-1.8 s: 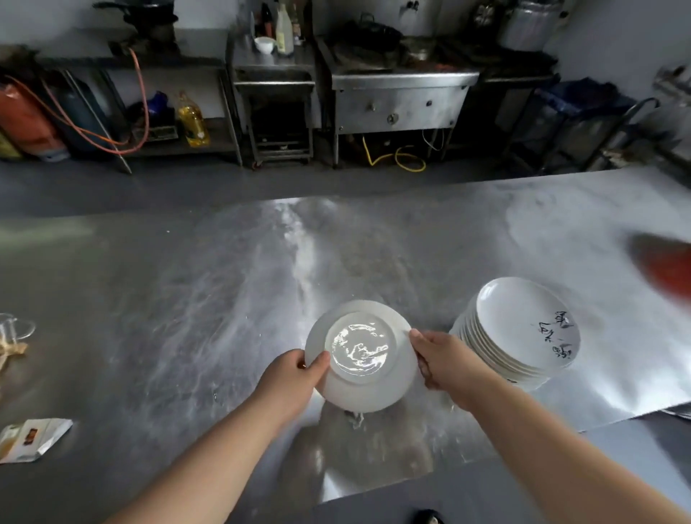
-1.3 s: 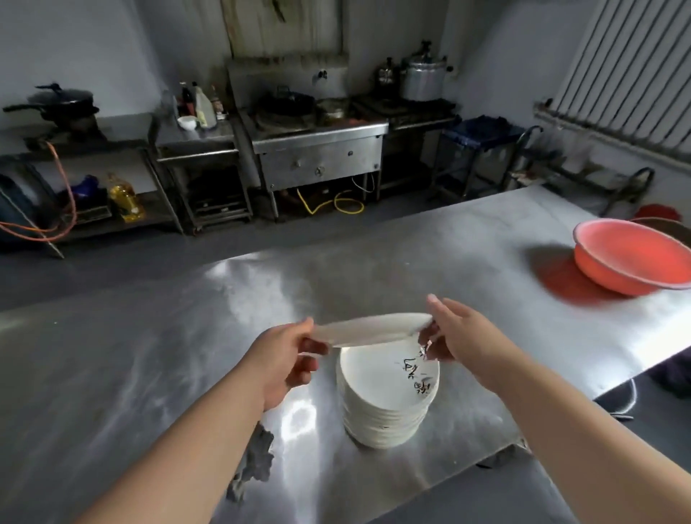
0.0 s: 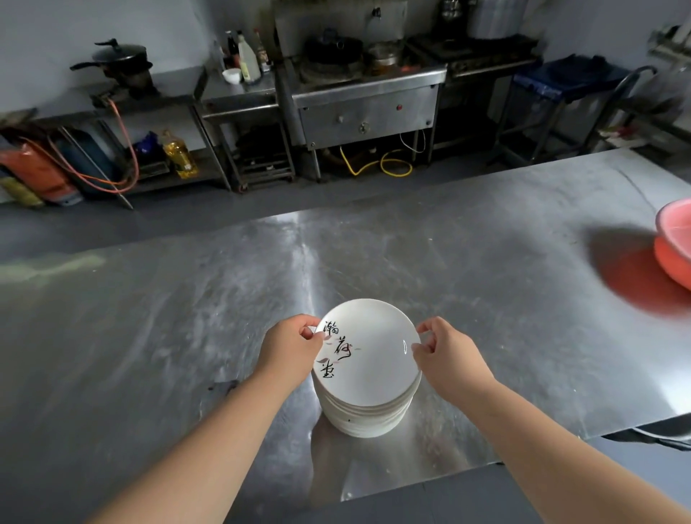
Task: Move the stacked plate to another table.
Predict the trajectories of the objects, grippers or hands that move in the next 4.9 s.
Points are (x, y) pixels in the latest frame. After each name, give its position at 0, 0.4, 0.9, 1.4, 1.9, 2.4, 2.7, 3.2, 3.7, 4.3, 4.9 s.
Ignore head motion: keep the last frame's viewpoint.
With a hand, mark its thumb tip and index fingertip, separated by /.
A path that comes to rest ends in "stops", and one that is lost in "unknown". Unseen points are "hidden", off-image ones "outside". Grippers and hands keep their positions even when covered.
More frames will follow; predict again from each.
white plate with calligraphy: (367, 352) (366, 350) (364, 350) (365, 350) (366, 350) (368, 350) (374, 352) (361, 343) (323, 359) (189, 488) outside
stack of white calligraphy plates: (367, 374) (367, 374) (367, 374) (365, 367) (367, 366) (369, 365) (375, 366) (362, 358) (326, 373) (202, 492) outside
left hand: (323, 334)/(324, 330) (325, 361)/(322, 337) (322, 375)/(311, 341) (322, 368)/(321, 346) (323, 372)/(322, 348) (323, 371)/(322, 349) (328, 376)/(326, 353) (315, 366)/(312, 341) (275, 385)/(274, 356) outside/(105, 492) outside
right hand: (421, 344)/(419, 334) (414, 360)/(420, 353) (409, 381)/(413, 369) (411, 380)/(411, 371) (411, 377)/(406, 361) (411, 381)/(398, 386) (418, 380)/(407, 388) (403, 382)/(399, 342) (367, 396)/(372, 346) (258, 510)/(264, 442) outside

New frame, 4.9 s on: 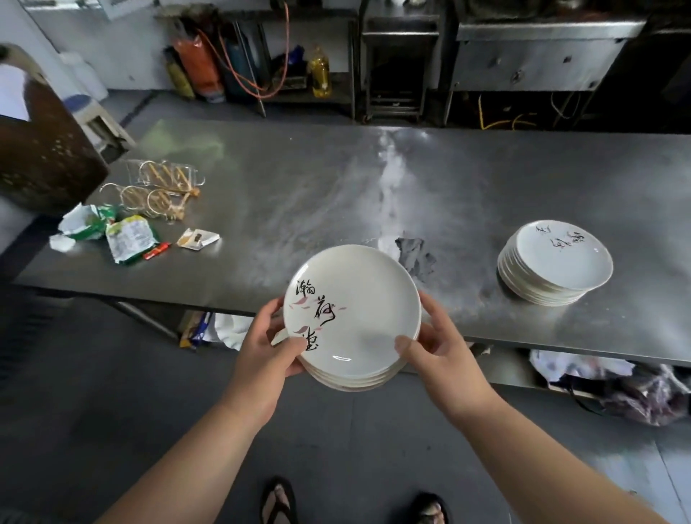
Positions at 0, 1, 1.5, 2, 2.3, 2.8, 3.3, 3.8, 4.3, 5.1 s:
white plate with calligraphy: (352, 311) (316, 384) (350, 368) (366, 343) (370, 332) (369, 325) stops
stack of white calligraphy plates: (352, 321) (319, 388) (350, 370) (366, 347) (370, 336) (367, 330) stops
left hand: (303, 342)/(297, 300) (289, 412)/(287, 379) (328, 378)/(324, 357) (350, 347)/(346, 331) (353, 334)/(351, 320) (352, 327)/(350, 313) (353, 326)/(349, 313) (354, 327)/(350, 314) (363, 344)/(351, 317) (362, 338)/(354, 317)
right hand: (395, 340)/(408, 289) (347, 415)/(358, 380) (368, 389)/(375, 365) (382, 356)/(387, 339) (384, 342)/(390, 327) (381, 335)/(386, 321) (380, 333)/(385, 321) (379, 333)/(384, 318) (368, 343)/(389, 322) (368, 341)/(384, 320)

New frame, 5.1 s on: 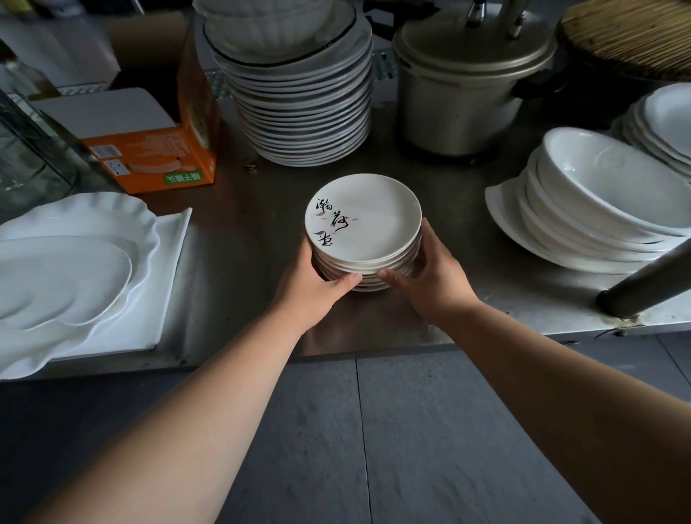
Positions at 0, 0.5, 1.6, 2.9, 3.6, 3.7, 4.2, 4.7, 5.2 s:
white plate with calligraphy: (363, 217) (357, 191) stops
stack of white calligraphy plates: (364, 236) (368, 218) stops
left hand: (358, 277)/(325, 228) (338, 344)/(304, 289) unknown
right hand: (376, 276)/(408, 215) (416, 335)/(442, 277) unknown

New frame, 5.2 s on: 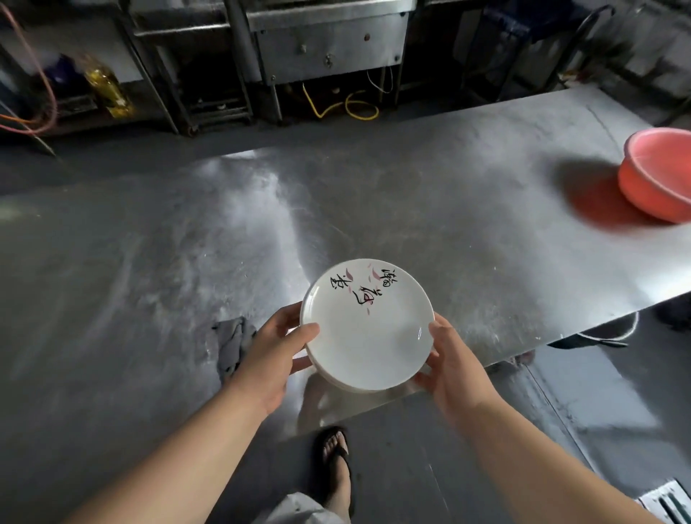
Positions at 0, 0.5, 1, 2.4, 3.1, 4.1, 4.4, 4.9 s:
stack of white calligraphy plates: (367, 325) outside outside outside (239, 433) (245, 381) stops
left hand: (316, 329)/(316, 307) outside outside outside (213, 446)/(211, 437) (221, 384)/(222, 385) (220, 383)/(221, 381) (227, 384)/(226, 382)
right hand: (427, 326)/(410, 309) (395, 505)/(369, 482) outside outside (265, 437)/(261, 423) (265, 374)/(262, 373) stops

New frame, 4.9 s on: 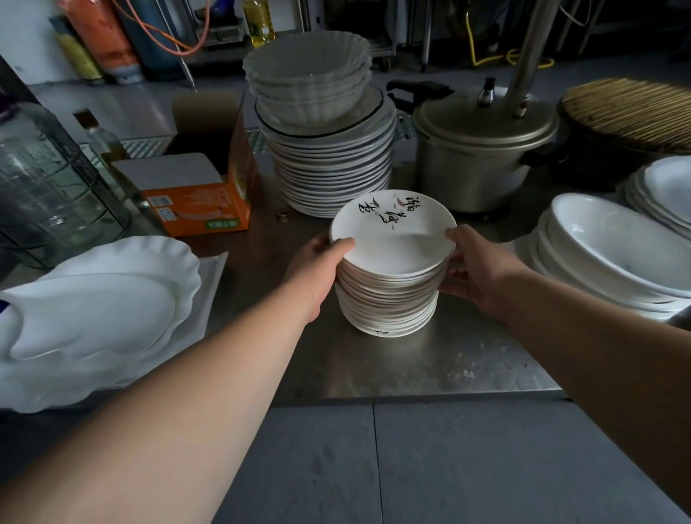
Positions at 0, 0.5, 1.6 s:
left hand: (352, 240)/(351, 238) (354, 242)/(351, 241) (381, 282)/(325, 224)
right hand: (444, 234)/(434, 246) (444, 223)/(425, 239) (393, 284)/(446, 216)

